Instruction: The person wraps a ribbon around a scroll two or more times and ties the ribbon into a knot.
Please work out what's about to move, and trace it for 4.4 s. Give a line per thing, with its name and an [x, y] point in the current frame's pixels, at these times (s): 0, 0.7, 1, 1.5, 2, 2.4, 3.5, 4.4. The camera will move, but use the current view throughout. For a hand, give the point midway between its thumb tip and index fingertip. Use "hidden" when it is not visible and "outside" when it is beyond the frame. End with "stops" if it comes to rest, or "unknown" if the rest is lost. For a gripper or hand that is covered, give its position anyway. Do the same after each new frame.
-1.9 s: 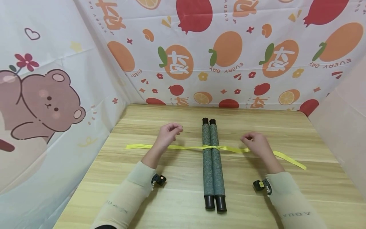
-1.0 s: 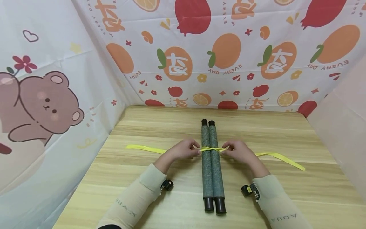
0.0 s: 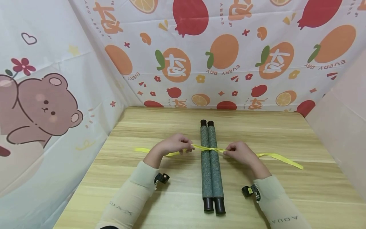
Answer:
left hand: [182, 149] [195, 140] [198, 140] [200, 141] [200, 142] [200, 143] [201, 146] [198, 143]
right hand: [215, 154] [217, 156] [221, 156] [241, 152] [243, 133] [212, 121] [183, 126] [196, 143]

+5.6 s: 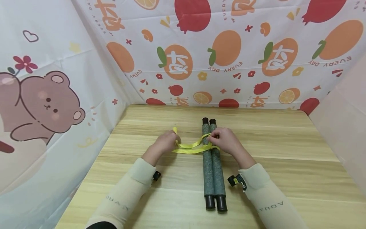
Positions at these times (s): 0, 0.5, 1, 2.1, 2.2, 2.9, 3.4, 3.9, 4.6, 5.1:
left hand: [169, 145] [170, 144] [193, 172] [197, 146] [198, 144] [203, 143] stops
right hand: [199, 140] [198, 140] [198, 140] [198, 141] [198, 141] [198, 141] [201, 144] [200, 159] [206, 151] [207, 145]

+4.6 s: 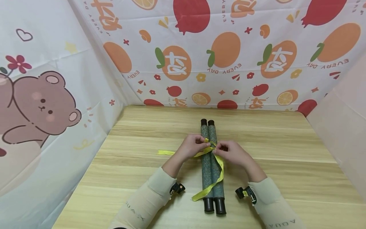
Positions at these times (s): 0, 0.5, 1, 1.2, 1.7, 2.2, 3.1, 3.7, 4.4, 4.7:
left hand: [199, 146] [200, 145] [200, 145] [201, 145] [202, 146] [202, 146] [200, 148] [194, 146] [182, 147] [178, 148]
right hand: [205, 153] [206, 147] [204, 146] [204, 147] [204, 142] [202, 142] [201, 141] [208, 137] [217, 144] [221, 145]

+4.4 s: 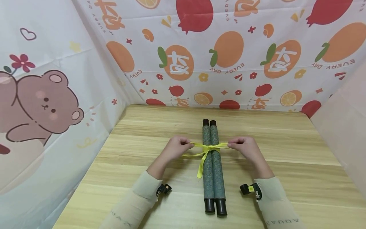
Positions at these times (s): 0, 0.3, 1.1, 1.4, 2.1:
left hand: [183, 147] [180, 148] [174, 148] [174, 147] [174, 144]
right hand: [219, 144] [223, 146] [230, 148] stops

